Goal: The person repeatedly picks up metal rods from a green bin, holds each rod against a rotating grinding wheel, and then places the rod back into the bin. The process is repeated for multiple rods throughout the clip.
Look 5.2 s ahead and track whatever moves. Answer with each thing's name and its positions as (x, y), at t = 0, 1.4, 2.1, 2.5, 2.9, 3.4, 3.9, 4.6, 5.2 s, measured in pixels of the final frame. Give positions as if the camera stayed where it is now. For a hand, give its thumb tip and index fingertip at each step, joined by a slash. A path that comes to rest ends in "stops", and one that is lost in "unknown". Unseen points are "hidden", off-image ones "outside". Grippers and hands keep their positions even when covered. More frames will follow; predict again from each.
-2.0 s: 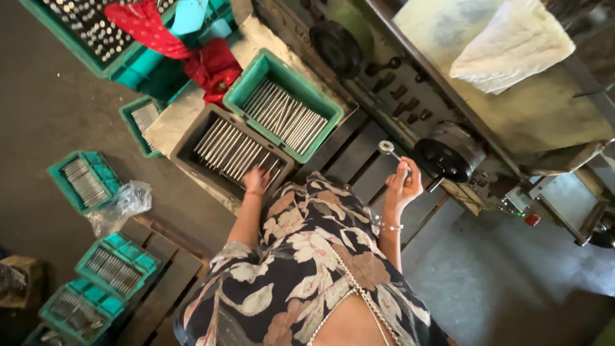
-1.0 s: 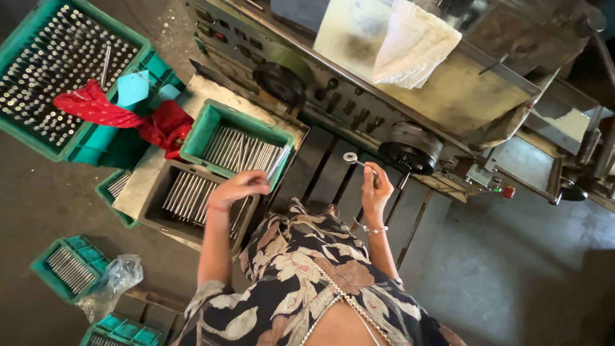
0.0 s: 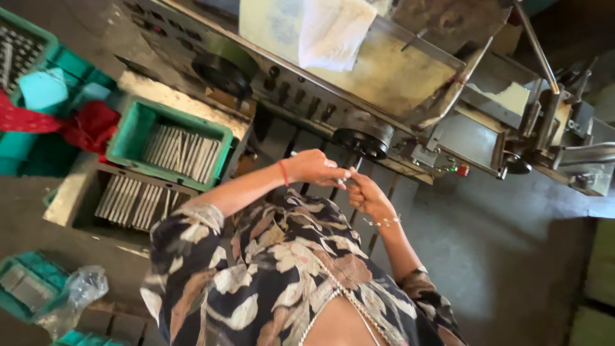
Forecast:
ring-shaped metal drive clamp: (343, 177) (325, 110) (293, 88) (315, 62) outside hidden hidden outside outside
steel rod: (312, 161) (314, 125) (281, 128) (306, 89) (364, 23) outside outside outside outside
small metal key wrench: hidden (351, 138) (318, 117) (335, 96) (428, 38) hidden hidden hidden hidden
left hand: (343, 184)/(346, 169) (343, 119)/(335, 116) (306, 100)/(303, 102) (329, 73)/(325, 74) outside outside outside outside outside
right hand: (354, 167)/(353, 177) (342, 137)/(347, 129) (310, 129)/(308, 132) (328, 102)/(324, 107) (446, 36)/(453, 44) (564, 53)/(551, 76) (568, 59)/(552, 81) (574, 58)/(560, 75) (583, 55)/(562, 74)

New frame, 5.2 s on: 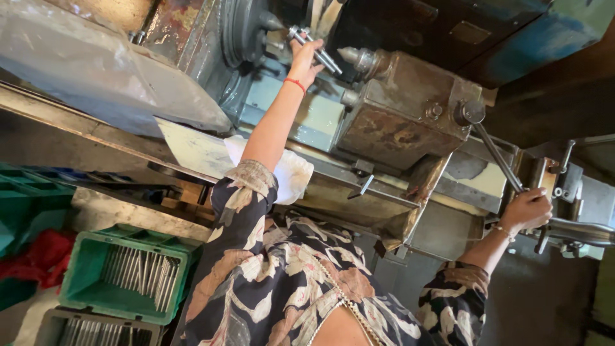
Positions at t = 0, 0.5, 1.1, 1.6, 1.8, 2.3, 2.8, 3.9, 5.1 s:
ring-shaped metal drive clamp: (298, 34) (291, 33) (289, 31) (273, 50) hidden hidden hidden hidden hidden
ring-shaped metal drive clamp: (292, 35) (280, 37) (278, 35) (264, 105) (190, 166) (123, 259) (96, 310) (64, 305) (210, 302)
steel rod: (319, 52) (312, 45) (313, 41) (302, 52) (302, 52) hidden hidden hidden hidden
steel rod: (313, 53) (301, 45) (300, 46) (259, 120) (189, 170) (126, 260) (95, 316) (113, 299) hidden
long metal tailstock lever: (497, 156) (497, 158) (495, 171) stops
small metal key wrench: hidden hidden hidden hidden hidden (180, 250) (126, 289) hidden hidden
left hand: (324, 34)/(306, 23) (311, 27)/(287, 17) (303, 15)/(284, 15) (276, 117)/(273, 115) (214, 164)/(211, 166) (137, 245)/(136, 261) (103, 299)/(101, 314) (116, 295)/(114, 292) outside
right hand: (555, 180)/(534, 194) (547, 182)/(525, 193) (538, 222)/(511, 221) (407, 259)/(399, 263) (414, 254)/(405, 261) (189, 246)/(189, 252) (127, 284)/(134, 291) (91, 304)/(94, 295) (226, 309)/(228, 301)

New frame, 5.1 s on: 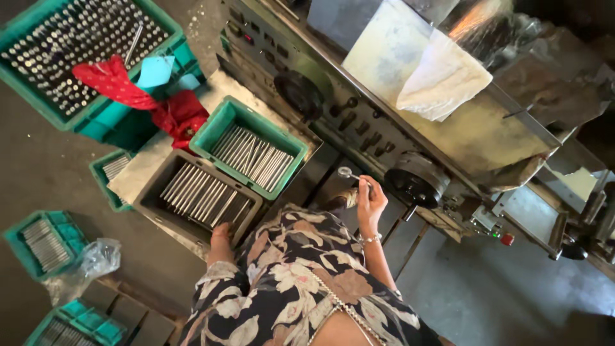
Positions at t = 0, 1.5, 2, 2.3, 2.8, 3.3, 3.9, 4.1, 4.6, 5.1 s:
ring-shaped metal drive clamp: (346, 173) (331, 153) (327, 162) (325, 155) (334, 163) (358, 174) (362, 157) (371, 151) (463, 105) hidden
steel rod: hidden (320, 163) (319, 169) (309, 181) (322, 183) (349, 183) (346, 176) (358, 162) (426, 125) (494, 41)
small metal key wrench: hidden hidden hidden hidden hidden (380, 196) (384, 184) (391, 174) (470, 133) hidden
left hand: (241, 216)/(236, 224) (333, 160)/(333, 146) (342, 171)/(335, 162) (339, 161)/(332, 161) (353, 170)/(345, 166) (375, 187)/(367, 179) (378, 167)/(372, 164) (389, 160)/(381, 158) (469, 102)/(461, 108) (525, 0)/(510, 4)
right hand: (362, 181)/(361, 178) (353, 165)/(349, 159) (354, 171)/(348, 183) (347, 172)/(351, 169) (356, 176)/(357, 171) (377, 197)/(375, 189) (377, 191)/(368, 199) (386, 179)/(375, 191) (459, 130)/(467, 146) outside

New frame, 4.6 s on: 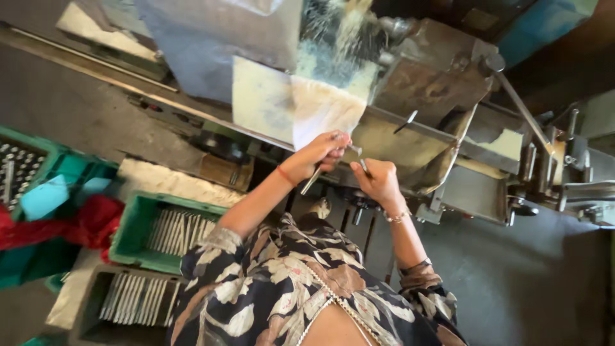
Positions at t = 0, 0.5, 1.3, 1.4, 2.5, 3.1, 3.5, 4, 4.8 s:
ring-shaped metal drive clamp: hidden hidden hidden (337, 5) outside (330, 5) (328, 6) (328, 5) (318, 57)
ring-shaped metal drive clamp: (344, 142) hidden hidden hidden outside (337, 2) outside outside hidden
steel rod: hidden hidden hidden (358, 12) (368, 8) (345, 15) (347, 13) (347, 11) (316, 68)
steel rod: (317, 173) (367, 53) (358, 45) (359, 46) (377, 4) (356, 13) (358, 7) (358, 6) outside
long metal tailstock lever: (525, 111) (520, 99) (518, 103) (517, 105) (519, 102) (520, 101) (515, 107) (519, 101) (524, 111)
left hand: (348, 138)/(344, 145) (376, 10)/(365, 16) (361, 1)/(358, 8) (361, 1)/(358, 7) outside outside outside outside (332, 65)/(327, 70)
right hand: (352, 165)/(366, 177) (551, 118)/(557, 133) (559, 124)/(548, 141) (559, 125)/(547, 141) (569, 121)/(553, 136) (571, 119)/(552, 135) (553, 130)/(535, 149) (560, 126)/(547, 138) (437, 206)/(429, 215)

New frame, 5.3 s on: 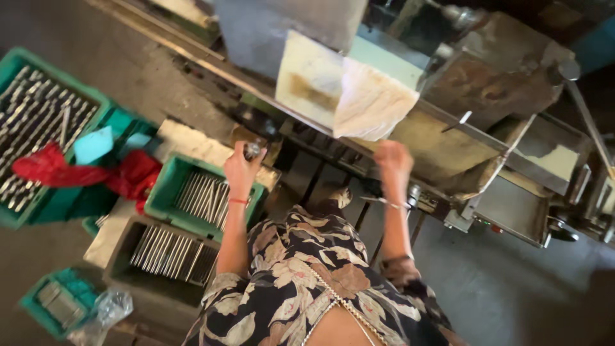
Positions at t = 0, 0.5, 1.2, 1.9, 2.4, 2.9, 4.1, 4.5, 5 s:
ring-shaped metal drive clamp: (252, 151) (207, 188) (200, 218) (189, 193) (281, 207) (279, 219) (271, 203) (262, 205) (275, 229)
steel rod: (250, 154) (205, 193) (199, 220) (203, 196) (210, 212) hidden hidden hidden hidden
steel rod: hidden hidden hidden hidden hidden hidden (259, 203) (257, 234) (256, 243)
left hand: (264, 148)/(250, 147) (217, 175)/(218, 192) (212, 203)/(202, 220) (210, 188)/(212, 191) (219, 216)/(220, 215) (183, 257)/(171, 274) (263, 203)/(264, 206) (264, 219)/(260, 197) (280, 241)/(273, 225)
right hand: (386, 149)/(384, 150) (234, 178)/(234, 188) (218, 200)/(218, 207) (205, 189)/(206, 186) (301, 212)/(301, 208) (299, 223)/(298, 218) (291, 214)/(292, 206) (283, 219)/(285, 212) (296, 217)/(289, 234)

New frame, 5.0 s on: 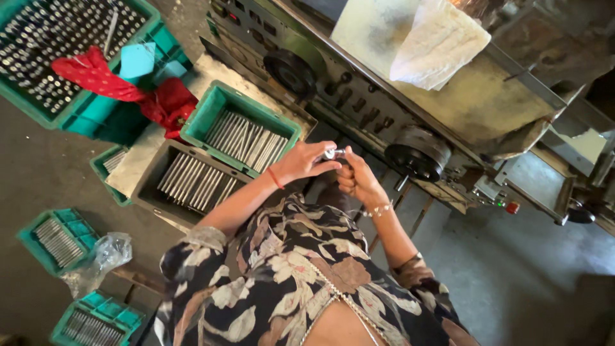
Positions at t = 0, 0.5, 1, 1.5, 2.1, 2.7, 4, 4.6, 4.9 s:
ring-shaped metal drive clamp: (331, 153) (323, 135) (331, 152) (338, 144) (380, 107) (518, 18) hidden outside outside
steel rod: (315, 160) (301, 167) (322, 164) (312, 170) (355, 132) (475, 43) outside outside outside
small metal key wrench: hidden hidden (355, 167) (359, 171) (401, 131) hidden hidden hidden hidden
left hand: (338, 161)/(335, 143) (337, 138)/(331, 137) (350, 157)/(342, 152) (352, 150)/(348, 149) (394, 114)/(387, 115) (525, 5)/(510, 15) outside outside outside
right hand: (351, 145)/(342, 162) (339, 153)/(350, 149) (351, 168)/(361, 162) (350, 179)/(347, 183) (393, 134)/(386, 149) (585, 72)/(587, 89) outside outside outside

